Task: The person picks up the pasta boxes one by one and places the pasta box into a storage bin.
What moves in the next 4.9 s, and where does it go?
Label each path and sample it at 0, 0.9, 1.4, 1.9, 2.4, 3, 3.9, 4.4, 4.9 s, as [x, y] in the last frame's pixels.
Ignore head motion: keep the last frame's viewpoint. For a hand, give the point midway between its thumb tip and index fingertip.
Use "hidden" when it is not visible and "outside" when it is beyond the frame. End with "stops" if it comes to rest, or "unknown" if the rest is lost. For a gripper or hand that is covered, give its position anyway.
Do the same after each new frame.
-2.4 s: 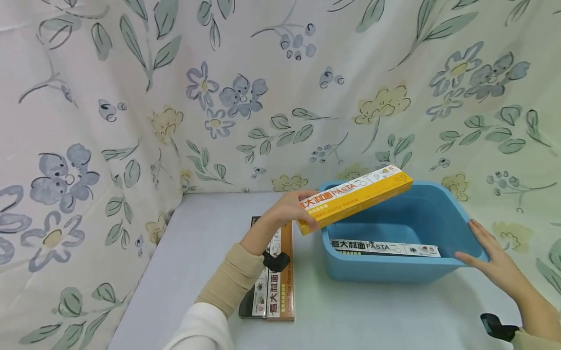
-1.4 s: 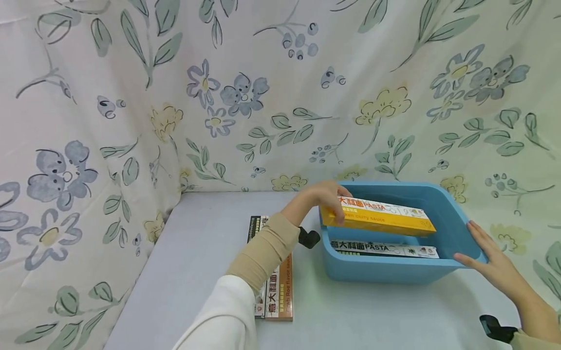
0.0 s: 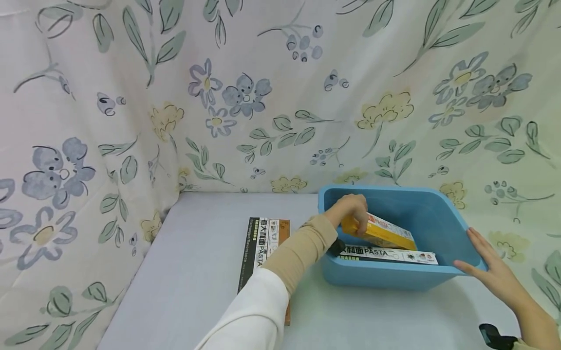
left hand: [363, 228] [378, 223] [400, 219] [358, 222] [309, 224] [273, 253] [254, 300] [252, 303] [237, 303]

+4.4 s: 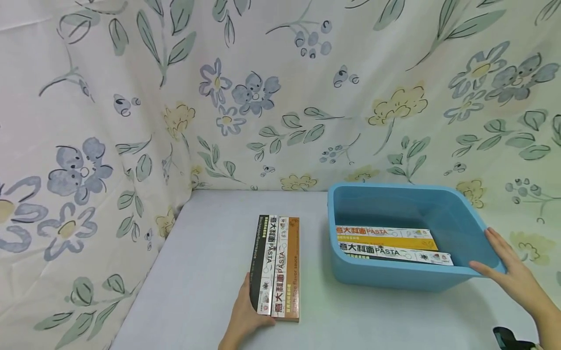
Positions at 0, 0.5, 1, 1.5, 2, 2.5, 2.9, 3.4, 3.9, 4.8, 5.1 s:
black and white pasta box: [263, 262] [257, 263] [258, 258] [255, 259] [249, 256] [247, 244] [257, 237] [277, 232] [300, 223] [325, 206] [343, 212]
left hand: [261, 299] [246, 298] [245, 294] [242, 294] [238, 293] [235, 283] [240, 277] [253, 267] [267, 256] [285, 234] [301, 233]

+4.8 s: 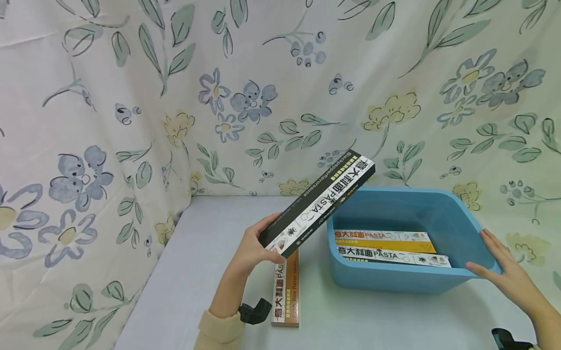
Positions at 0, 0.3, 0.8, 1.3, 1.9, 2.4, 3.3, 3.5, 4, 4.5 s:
black and white pasta box: [318, 203] [338, 208] [364, 214] [389, 220] [391, 241] [399, 247] [399, 233] [392, 223] [400, 241] [403, 247]
left hand: [284, 237] [299, 236] [321, 233] [344, 228] [364, 234] [374, 241] [375, 229] [370, 222] [373, 231] [377, 238]

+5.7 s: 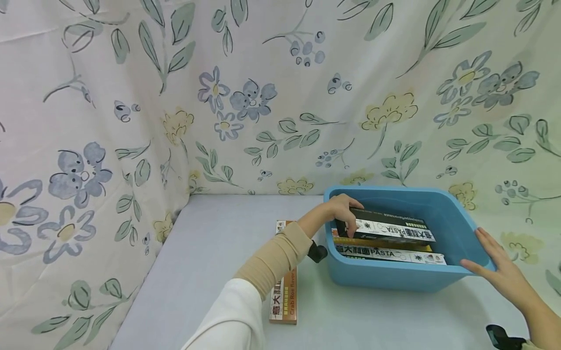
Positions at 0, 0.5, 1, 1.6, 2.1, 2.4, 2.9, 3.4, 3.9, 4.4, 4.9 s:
left hand: [361, 222] [368, 224] [372, 217] [375, 220] [378, 205] [368, 200] [334, 202] [311, 223] [300, 246] [288, 263] [282, 293]

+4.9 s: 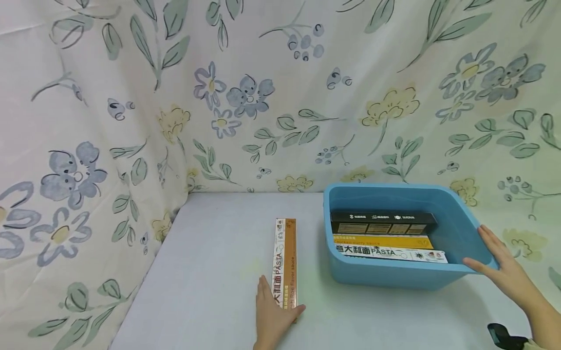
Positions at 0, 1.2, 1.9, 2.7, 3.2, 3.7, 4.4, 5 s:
orange-brown and white pasta box: [285, 267] [281, 268] [275, 267] [277, 251] [287, 242] [314, 230] [348, 223] [369, 216]
left hand: [282, 292] [278, 297] [271, 296] [269, 283] [276, 276] [293, 262] [317, 244] [334, 231]

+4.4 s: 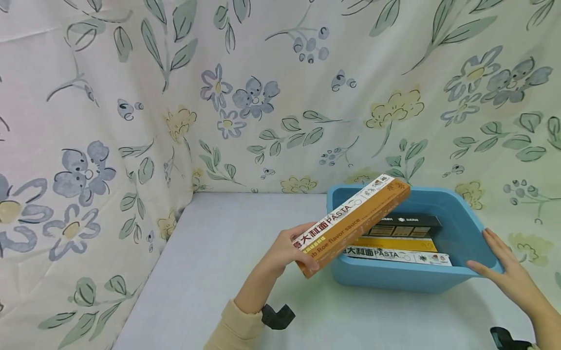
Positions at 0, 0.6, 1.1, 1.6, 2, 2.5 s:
orange-brown and white pasta box: [352, 224] [373, 217] [383, 225] [395, 235] [401, 248] [408, 249]
left hand: [320, 244] [337, 231] [349, 229] [365, 233] [380, 243] [389, 246]

